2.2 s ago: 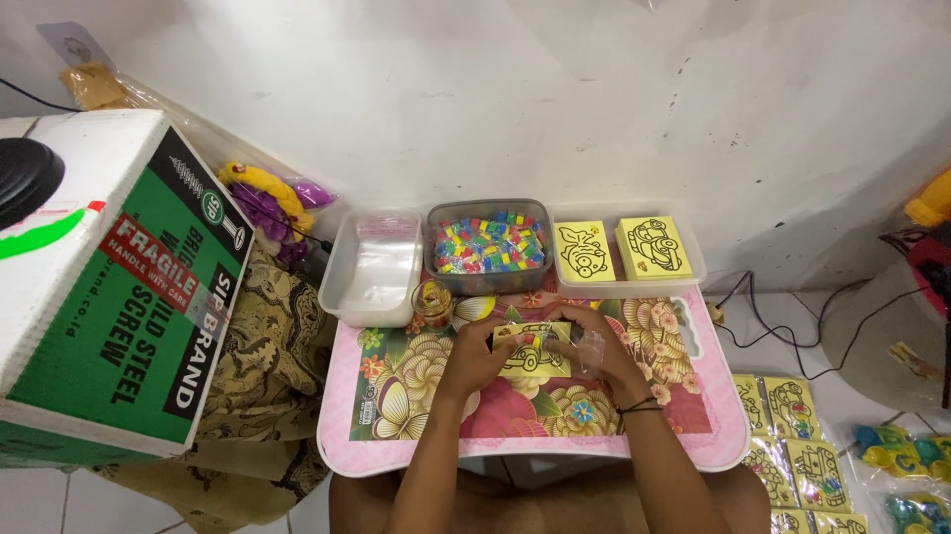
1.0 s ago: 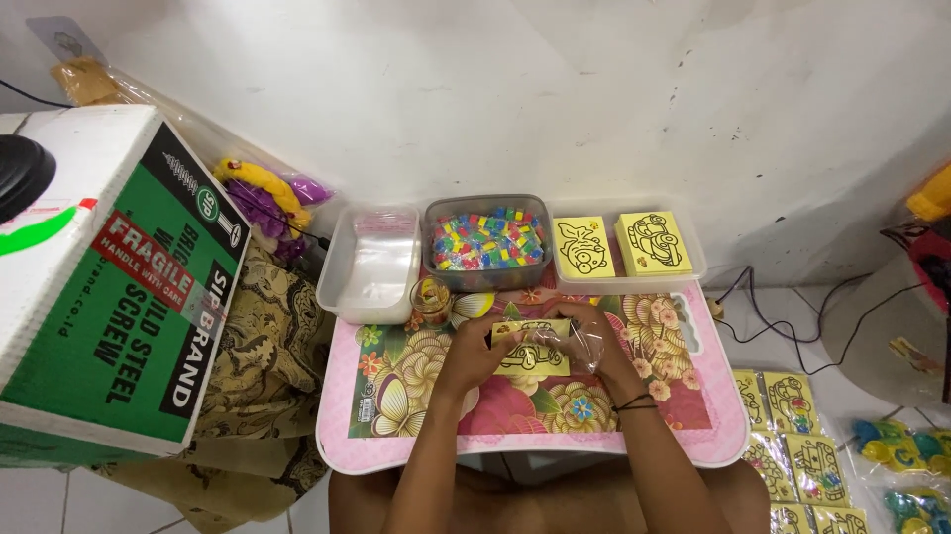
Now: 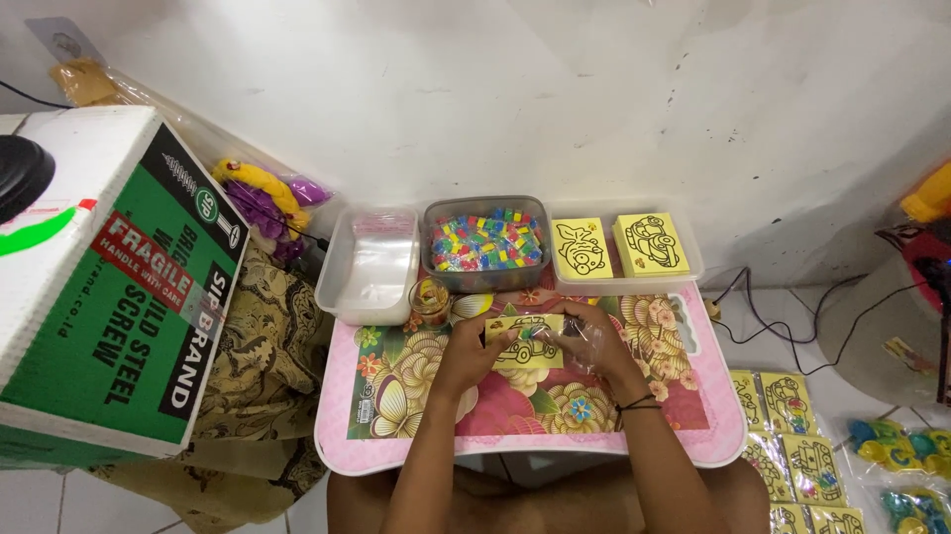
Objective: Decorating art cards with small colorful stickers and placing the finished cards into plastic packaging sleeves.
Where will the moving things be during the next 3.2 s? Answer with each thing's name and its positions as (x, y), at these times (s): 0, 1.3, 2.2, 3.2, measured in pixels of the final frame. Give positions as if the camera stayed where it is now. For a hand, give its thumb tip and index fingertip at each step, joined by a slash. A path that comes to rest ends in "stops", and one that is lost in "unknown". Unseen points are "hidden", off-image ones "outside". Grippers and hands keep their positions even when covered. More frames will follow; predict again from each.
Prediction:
right hand: (536, 342)/(543, 326) (553, 320)/(559, 307) (544, 336)/(547, 329) (537, 327)/(552, 326)

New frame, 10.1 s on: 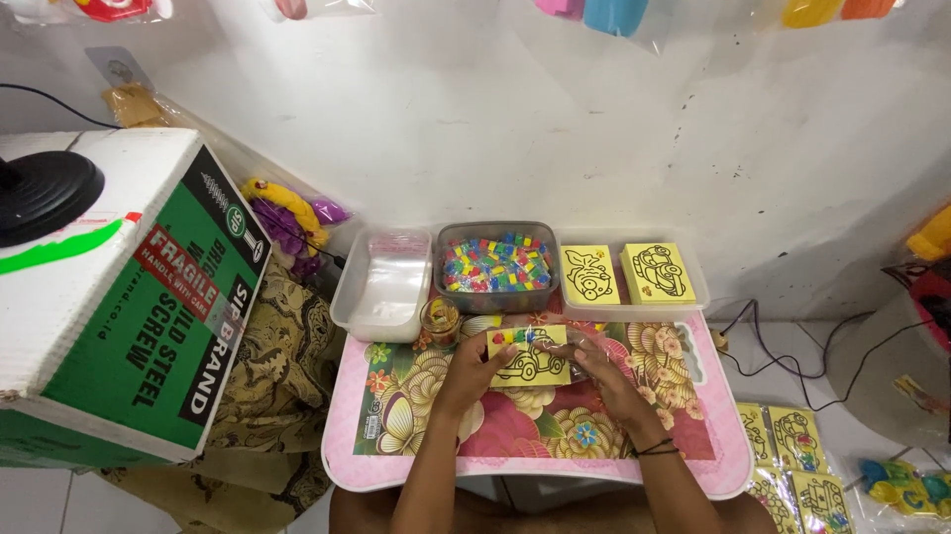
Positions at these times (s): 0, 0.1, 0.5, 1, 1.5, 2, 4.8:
right hand: (584, 353)/(558, 339) (581, 352)/(559, 335) (610, 329)/(582, 320) (588, 338)/(566, 332) (599, 330)/(575, 334) (601, 334)/(585, 330) unknown

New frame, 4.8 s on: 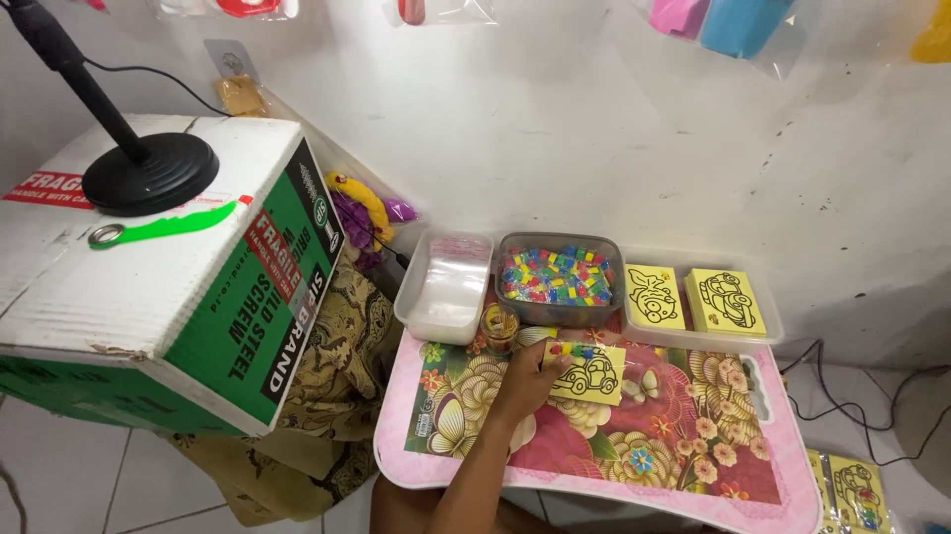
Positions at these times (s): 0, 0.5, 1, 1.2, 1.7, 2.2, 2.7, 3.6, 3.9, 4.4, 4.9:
left hand: (564, 353)/(572, 361) (563, 355)/(574, 355) (565, 352)/(574, 352) (566, 352)/(571, 353) (567, 361)/(565, 357) (563, 363)/(566, 349) (562, 365)/(568, 350) (569, 356)/(571, 368) (565, 353)/(576, 364) (567, 357)/(568, 372) (560, 358)/(576, 342)

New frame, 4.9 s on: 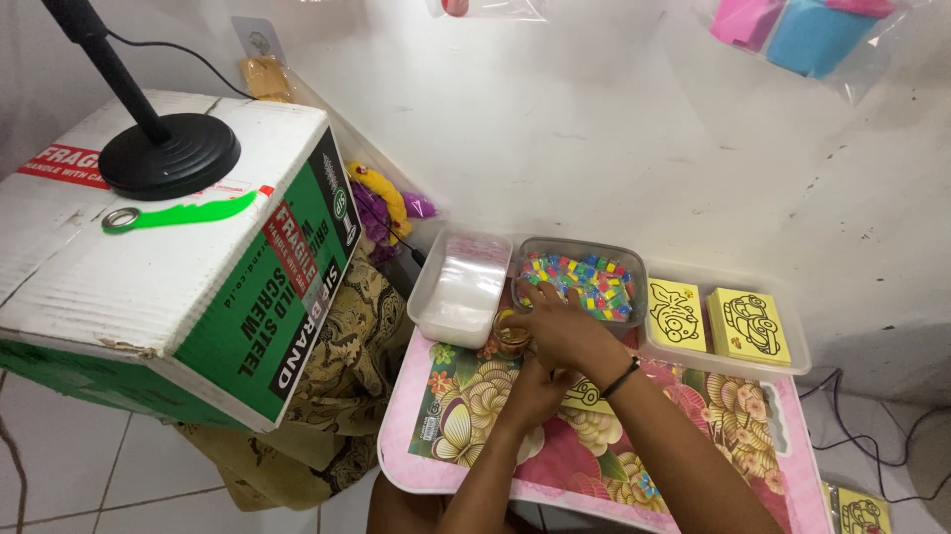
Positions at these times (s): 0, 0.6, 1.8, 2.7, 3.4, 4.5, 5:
left hand: (564, 369)/(582, 354) (569, 366)/(581, 352) (577, 367)/(577, 379) (571, 365)/(572, 366) stops
right hand: (552, 351)/(507, 331) (537, 339)/(524, 340) (701, 385)/(708, 381) (694, 396)/(697, 393) (684, 393)/(688, 393) (689, 399)/(692, 396) (703, 392)/(724, 377)

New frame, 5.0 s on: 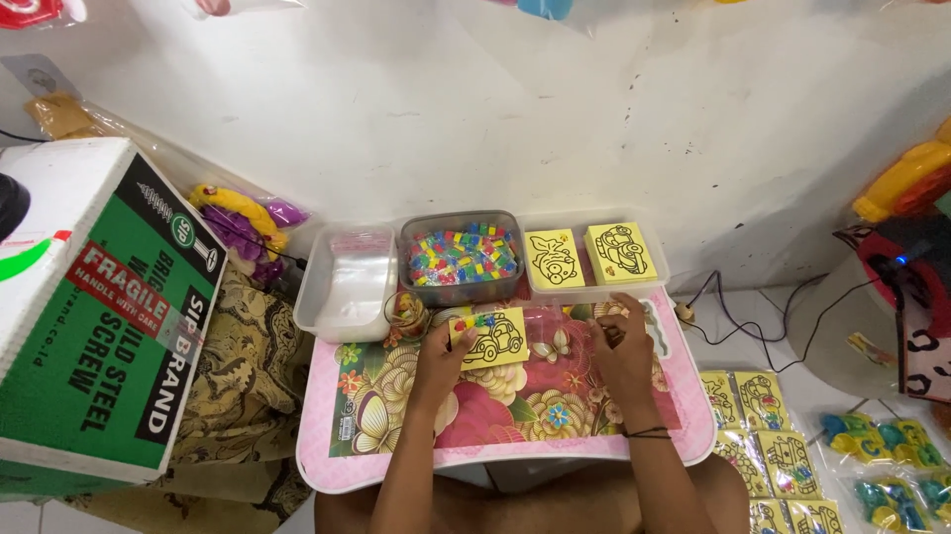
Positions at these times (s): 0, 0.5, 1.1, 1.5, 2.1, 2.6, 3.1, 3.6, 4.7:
left hand: (471, 329)/(476, 326) (470, 329)/(476, 329) (470, 330)/(477, 329) (472, 330)/(478, 331) (462, 327)/(467, 327) (472, 324)/(476, 325) (480, 335)/(480, 320) (490, 344)/(488, 324) (491, 339)/(485, 313)
right hand: (592, 324)/(608, 306) (595, 321)/(598, 317) (598, 320)/(599, 325) (593, 329)/(593, 327) (577, 331)/(575, 327) (573, 343)/(572, 336) (545, 337)/(538, 328) (524, 349)/(516, 340) (528, 339)/(529, 329)

